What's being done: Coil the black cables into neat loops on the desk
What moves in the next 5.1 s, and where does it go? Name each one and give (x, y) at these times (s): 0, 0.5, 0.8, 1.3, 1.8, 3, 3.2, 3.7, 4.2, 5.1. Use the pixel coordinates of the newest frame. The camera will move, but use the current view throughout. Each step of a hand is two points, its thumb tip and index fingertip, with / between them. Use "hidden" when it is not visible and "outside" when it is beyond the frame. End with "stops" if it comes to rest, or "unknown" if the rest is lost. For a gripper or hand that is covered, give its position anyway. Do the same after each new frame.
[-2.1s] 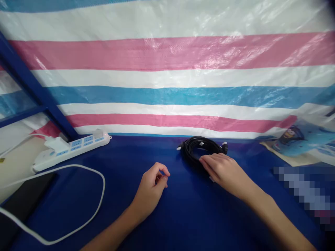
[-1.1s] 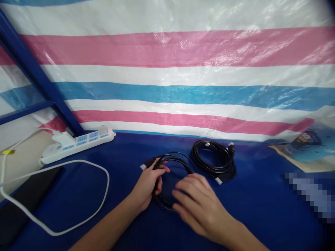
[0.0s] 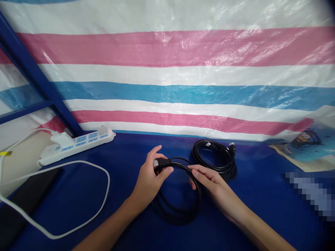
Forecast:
black HDMI cable: (177, 190) (179, 187) (170, 186) (170, 184) (170, 189) (172, 171) (172, 179) (175, 190) (174, 187) (276, 166)
left hand: (169, 165)/(161, 148) (165, 165)/(166, 156) (154, 152)/(156, 160) (165, 161)/(163, 162) (163, 157)/(161, 165) (157, 153)/(162, 151) (162, 156)/(168, 155) (161, 158)/(160, 167) (152, 151)/(158, 149) (116, 80)/(127, 75)
right hand: (192, 168)/(187, 174) (198, 163)/(194, 171) (189, 173)/(194, 181) (191, 171)/(188, 167) (185, 179)/(180, 168) (207, 167)/(192, 162) (188, 173)/(186, 168) (197, 166)/(194, 161) (195, 172)/(192, 169) unknown

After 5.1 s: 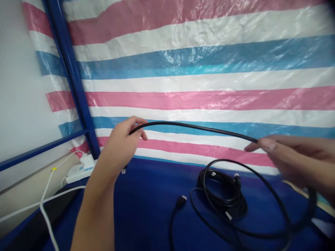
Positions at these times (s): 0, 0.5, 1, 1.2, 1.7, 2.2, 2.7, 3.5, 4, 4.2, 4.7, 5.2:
black HDMI cable: (236, 183) (210, 192) (211, 183) (195, 171) (188, 174) (208, 203) (198, 190) (213, 191) (214, 196) (207, 178) (214, 185) (213, 202)
left hand: (146, 128)/(151, 124) (199, 122)/(226, 136) (174, 129)/(177, 124) (173, 135)/(171, 131) (174, 138)/(170, 134) (211, 181)/(222, 159) (201, 148)/(192, 154) (204, 155)/(203, 143) (202, 156)/(205, 150) (187, 136)/(181, 121) (203, 155)/(200, 139) (207, 144)/(213, 148)

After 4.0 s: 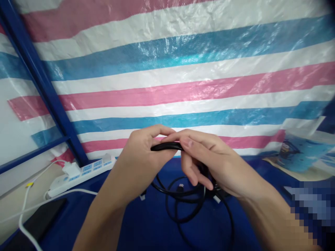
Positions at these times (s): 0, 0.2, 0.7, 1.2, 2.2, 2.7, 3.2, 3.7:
black HDMI cable: (186, 183) (179, 166) (184, 172) (181, 189) (167, 156) (181, 176) (194, 189) (189, 183)
left hand: (176, 145)/(179, 139) (159, 127)/(153, 113) (174, 144)/(172, 129) (173, 131)/(182, 136) (136, 119)/(137, 134) (160, 120)/(163, 130) (184, 139)/(188, 144) (168, 115)/(180, 121)
right hand: (176, 139)/(158, 142) (176, 139)/(167, 123) (182, 144)/(166, 132) (180, 142)/(167, 139) (166, 156)/(183, 112) (174, 161)/(168, 143) (178, 154)/(172, 160) (187, 145)/(179, 140)

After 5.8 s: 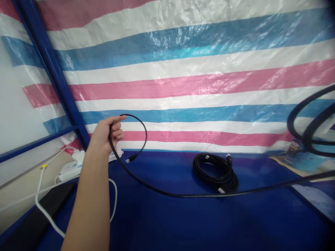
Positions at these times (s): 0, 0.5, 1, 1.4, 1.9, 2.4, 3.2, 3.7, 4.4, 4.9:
black HDMI cable: (225, 178) (213, 182) (192, 189) (205, 162) (199, 145) (188, 127) (176, 129) (185, 128) (185, 137) (181, 140)
left hand: (123, 119)/(126, 118) (150, 114)/(151, 113) (200, 174)/(208, 129) (202, 146)/(217, 113) (201, 143)/(207, 130) (179, 111)/(174, 110) (161, 115)/(158, 117) (175, 117)/(177, 112) (173, 99)/(168, 128) (163, 100)/(157, 126)

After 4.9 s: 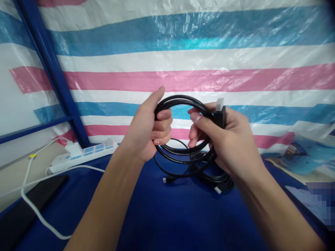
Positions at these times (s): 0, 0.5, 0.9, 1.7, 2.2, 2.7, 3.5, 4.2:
black HDMI cable: (184, 134) (185, 140) (187, 144) (195, 126) (195, 150) (192, 151) (201, 154) (196, 150)
left hand: (166, 88)/(159, 116) (175, 100)/(156, 120) (186, 103)/(171, 125) (170, 79)/(167, 122) (201, 128)/(183, 134) (195, 125)/(199, 122) (203, 127)/(201, 123) (201, 128)/(197, 109)
right hand: (191, 114)/(189, 117) (191, 119)/(187, 124) (183, 123)/(183, 122) (203, 106)/(200, 104) (192, 135)/(197, 136) (198, 128)/(203, 137) (196, 128)/(203, 137) (198, 127)/(195, 121)

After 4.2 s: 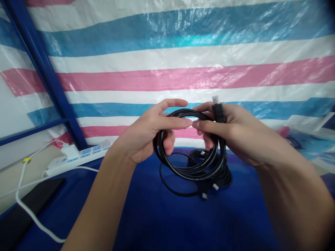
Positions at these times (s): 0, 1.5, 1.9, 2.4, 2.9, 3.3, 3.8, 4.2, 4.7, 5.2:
black HDMI cable: (189, 146) (188, 153) (217, 100) (226, 90) (195, 110) (196, 137) (188, 145) (175, 147) (192, 118) (198, 142)
left hand: (193, 124)/(190, 106) (195, 127)/(192, 118) (166, 105)/(162, 126) (186, 113)/(200, 99) (186, 110)/(193, 110) (193, 128)/(193, 128) (190, 104)/(189, 132) (188, 104)/(178, 134) (187, 91)/(173, 121) (205, 118)/(176, 133)
right hand: (192, 124)/(189, 117) (186, 130)/(196, 139) (233, 88)/(235, 85) (244, 90)/(251, 76) (204, 109)/(202, 104) (198, 127)/(204, 135) (194, 125)/(196, 111) (184, 127)/(182, 134) (198, 110)/(195, 106) (194, 121)/(200, 125)

